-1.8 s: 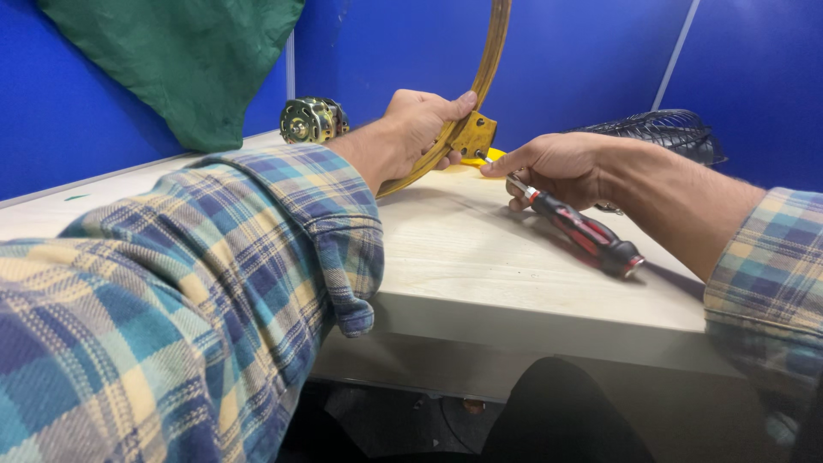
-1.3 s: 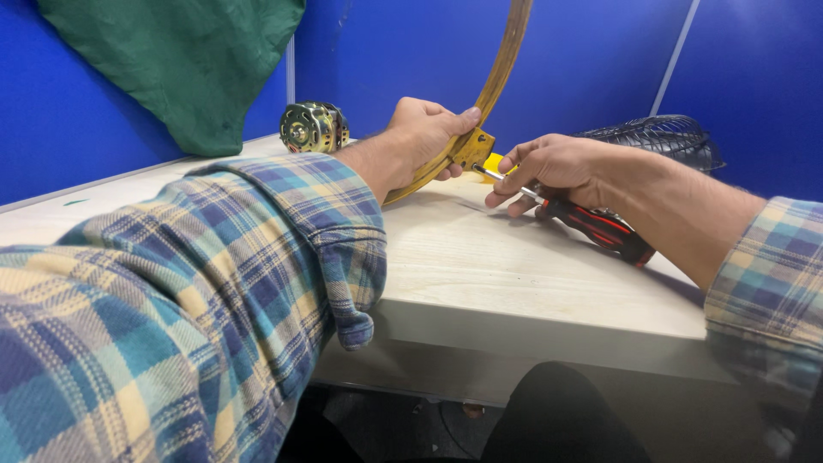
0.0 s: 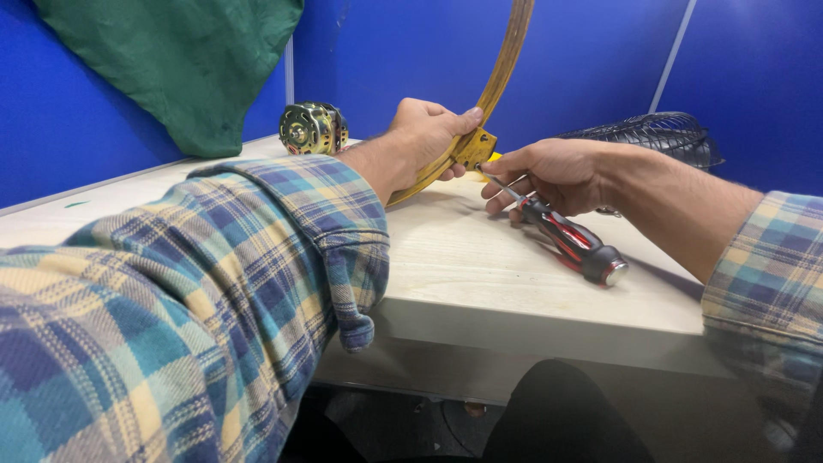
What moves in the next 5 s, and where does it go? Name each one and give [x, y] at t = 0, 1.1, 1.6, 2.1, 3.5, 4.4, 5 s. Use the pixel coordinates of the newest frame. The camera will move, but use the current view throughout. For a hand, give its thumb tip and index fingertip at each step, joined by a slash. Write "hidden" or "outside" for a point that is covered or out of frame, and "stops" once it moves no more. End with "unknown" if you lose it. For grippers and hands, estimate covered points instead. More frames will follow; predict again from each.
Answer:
yellow clamp with black knob: [476, 149] [475, 144] [476, 143] [483, 141] stops
right hand: [493, 168]/[494, 188] [499, 170]/[488, 184] [496, 173]/[489, 192] [488, 153]/[487, 167] [488, 155]/[481, 163] stops

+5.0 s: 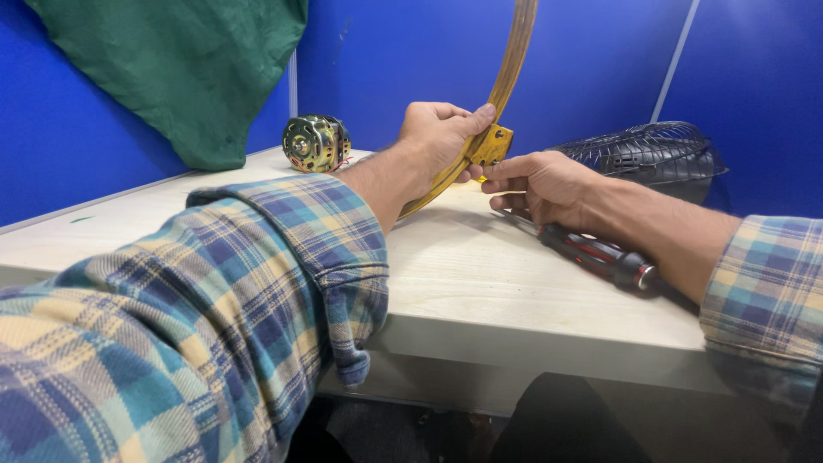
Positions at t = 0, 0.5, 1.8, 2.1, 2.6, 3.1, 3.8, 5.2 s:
left hand: [492, 106]/[480, 129] [490, 108]/[479, 130] [480, 113]/[477, 132] [477, 113]/[473, 134] [476, 112]/[472, 133] [475, 116]/[475, 135] stops

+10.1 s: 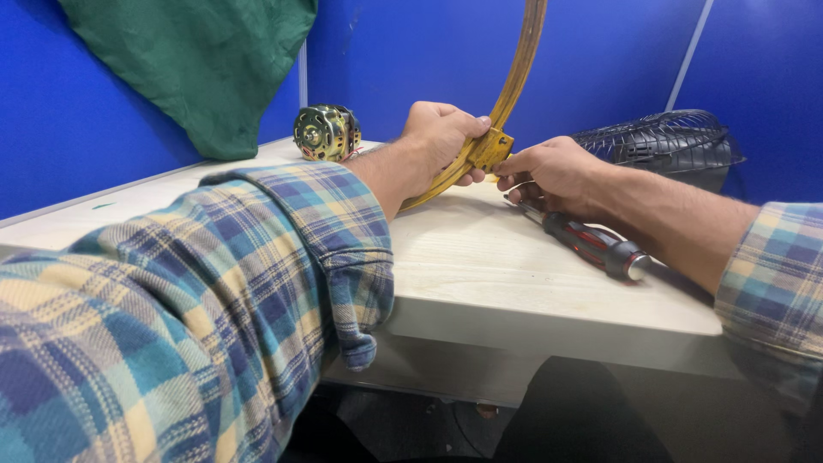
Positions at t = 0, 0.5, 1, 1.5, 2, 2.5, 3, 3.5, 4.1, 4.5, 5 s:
curved yellow bracket: [471, 147] [467, 142] [472, 160] [448, 138] [481, 162] [487, 166] stops
yellow clamp with black knob: [491, 150] [489, 145] [468, 169] [464, 144] [466, 164] [467, 165] [466, 165] [467, 164] [469, 167] stops
small metal screw: [490, 167] [489, 168] [481, 184] [474, 200] [468, 212] stops
left hand: [485, 118]/[480, 133] [482, 114]/[477, 129] [474, 137]/[471, 139] [437, 119]/[456, 132] [457, 112]/[450, 154] [466, 126]/[464, 141] [474, 136]/[457, 145] [473, 120]/[456, 140] [485, 132]/[468, 149] [472, 125]/[457, 145] [470, 137]/[470, 140]
right hand: [497, 166]/[493, 177] [498, 168]/[496, 173] [487, 192]/[489, 193] [485, 187]/[486, 182] [474, 184]/[479, 152] [474, 192]/[481, 159] [473, 193]/[480, 158] [476, 194]/[483, 159] [476, 187]/[478, 158] [479, 171]/[479, 157] [478, 172]/[481, 158]

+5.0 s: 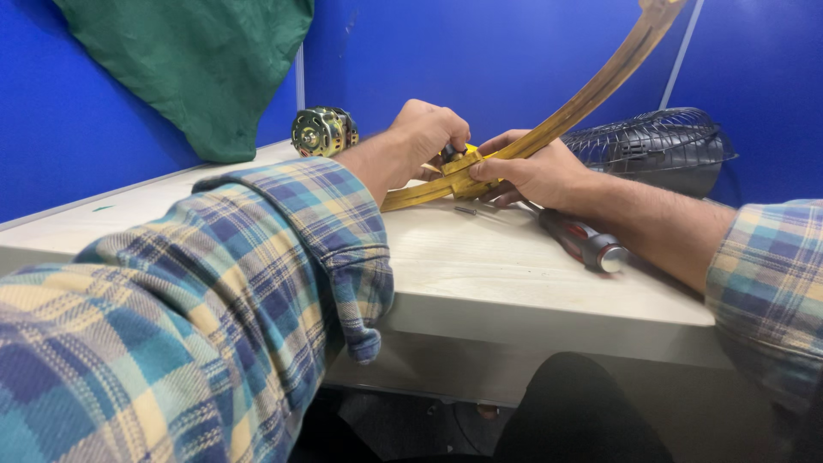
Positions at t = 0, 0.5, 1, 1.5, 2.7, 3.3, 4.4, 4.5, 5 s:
curved yellow bracket: [486, 167] [486, 154] [498, 124] [495, 117] [521, 147] [514, 159] [479, 179] stops
yellow clamp with black knob: [463, 171] [471, 144] [477, 127] [478, 154] [464, 156] [464, 128] [495, 132] [494, 127] [491, 124]
left hand: [465, 137]/[466, 140] [455, 78]/[432, 119] [497, 159]/[490, 138] [481, 190]/[474, 170] [473, 186]/[450, 146] [474, 157]/[461, 117] [500, 170]/[482, 122] [498, 158]/[478, 115] [490, 166]/[467, 138]
right hand: [474, 172]/[477, 158] [474, 171]/[491, 151] [501, 114]/[499, 143] [490, 135]/[495, 148] [533, 137]/[524, 158] [537, 146]/[526, 164] [504, 133]/[498, 135] [507, 129]/[501, 130] [502, 136]/[502, 124]

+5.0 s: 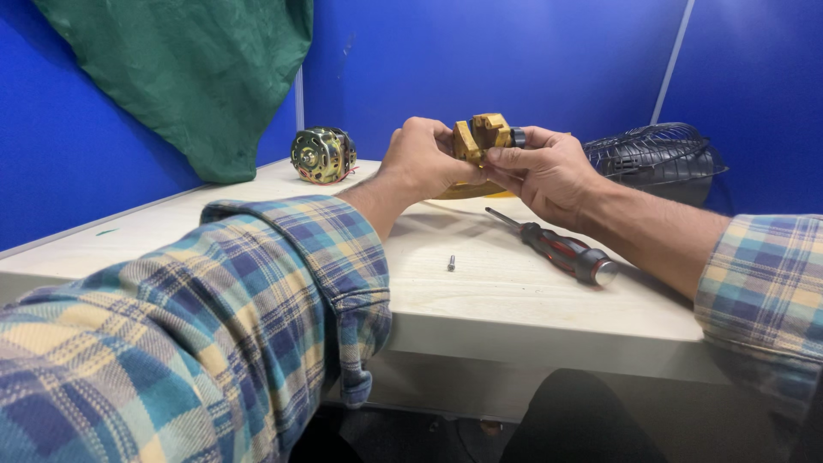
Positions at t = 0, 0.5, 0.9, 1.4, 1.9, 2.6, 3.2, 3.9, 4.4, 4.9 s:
curved yellow bracket: [473, 190] [473, 190] [488, 170] [493, 163] [476, 159] [444, 171] [403, 168] [393, 180] [284, 199] [233, 210]
yellow clamp with black knob: [482, 139] [434, 161] [397, 169] [418, 142] [407, 129] [414, 117] [361, 103] [369, 150] [265, 154] [262, 186]
left hand: [482, 179]/[459, 152] [428, 176]/[414, 147] [400, 174]/[372, 163] [423, 163]/[406, 137] [405, 113]/[407, 115] [398, 80]/[411, 107] [350, 72]/[360, 100] [380, 152]/[344, 134] [293, 173]/[258, 145] [385, 170]/[381, 153]
right hand: [493, 150]/[493, 138] [496, 173]/[499, 156] [507, 175]/[500, 162] [502, 169]/[500, 156] [488, 166]/[490, 156] [463, 178]/[462, 165] [466, 180]/[475, 174] [438, 188]/[452, 174] [445, 208]/[439, 200] [452, 204]/[449, 207]

